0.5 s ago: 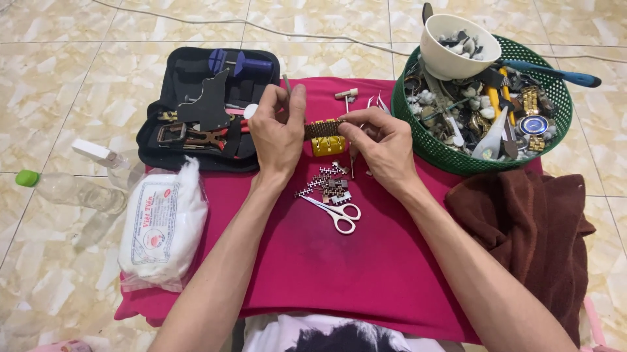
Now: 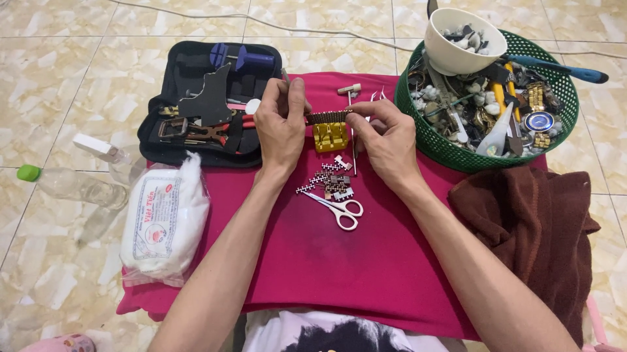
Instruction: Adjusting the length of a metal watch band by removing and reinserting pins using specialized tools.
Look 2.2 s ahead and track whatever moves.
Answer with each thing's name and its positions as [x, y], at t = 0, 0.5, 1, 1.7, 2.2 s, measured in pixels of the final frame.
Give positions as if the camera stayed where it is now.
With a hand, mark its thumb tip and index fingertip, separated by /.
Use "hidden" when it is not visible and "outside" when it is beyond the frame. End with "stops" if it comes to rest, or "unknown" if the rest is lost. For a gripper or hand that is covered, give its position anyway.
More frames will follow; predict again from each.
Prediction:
thin metal pin punch: [286, 78] [280, 78] [309, 84] [317, 89] [332, 97]
left hand: [299, 81]/[301, 102] [293, 80]/[298, 102] [317, 88]/[325, 94] [322, 93]/[329, 91] [338, 101]/[336, 94]

